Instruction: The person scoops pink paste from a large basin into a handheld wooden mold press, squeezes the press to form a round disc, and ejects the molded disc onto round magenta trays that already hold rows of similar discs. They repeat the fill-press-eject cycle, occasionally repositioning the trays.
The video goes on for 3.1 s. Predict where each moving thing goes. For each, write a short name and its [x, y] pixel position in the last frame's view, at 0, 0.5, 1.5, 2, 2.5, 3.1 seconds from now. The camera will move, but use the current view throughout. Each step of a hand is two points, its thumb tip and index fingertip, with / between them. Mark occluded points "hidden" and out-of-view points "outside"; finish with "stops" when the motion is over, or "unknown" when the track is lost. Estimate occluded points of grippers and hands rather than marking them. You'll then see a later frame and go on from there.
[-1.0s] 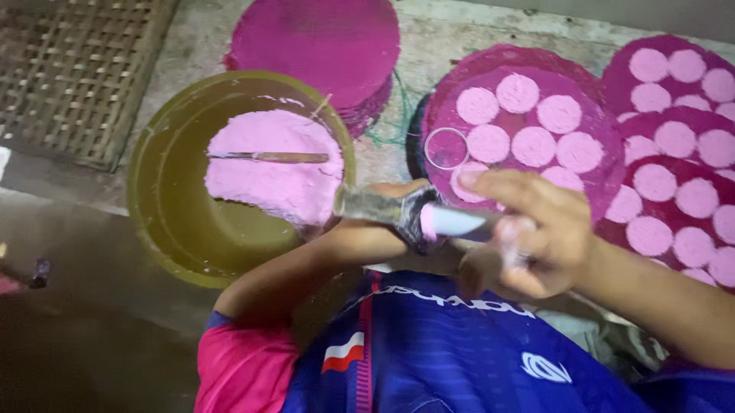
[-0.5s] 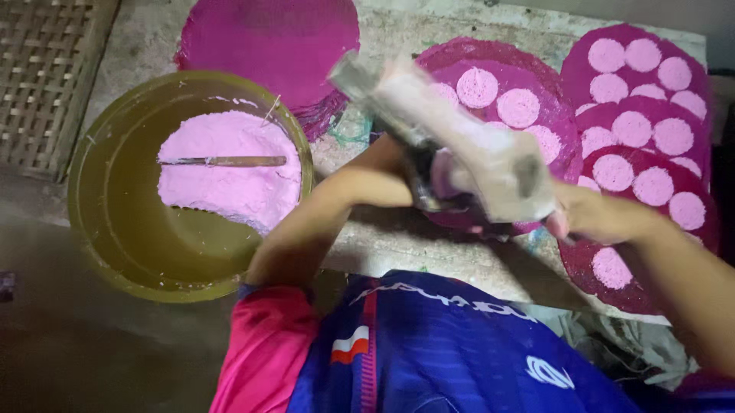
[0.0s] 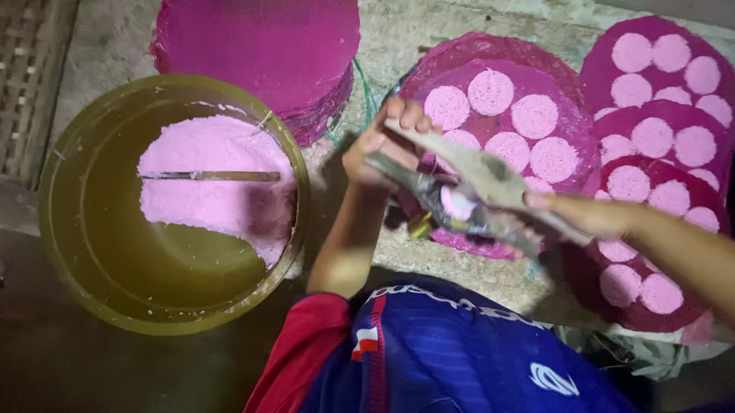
wooden hand press with brass barrel: [469, 189] [414, 134] [415, 137] [426, 124] [503, 117] [552, 146]
thin white ring mold: [406, 164] [406, 164] [406, 164] [406, 164] [408, 162] [376, 202]
left hand: [367, 144]/[391, 124] [309, 92]/[322, 85] [333, 76]/[344, 80] [337, 62]/[351, 65] [405, 183]/[401, 123] [377, 234]/[362, 168]
right hand: [529, 197]/[507, 217] [455, 146]/[462, 185] [454, 155]/[463, 187] [463, 146]/[471, 160] [545, 192]/[506, 172] [538, 206]/[521, 202]

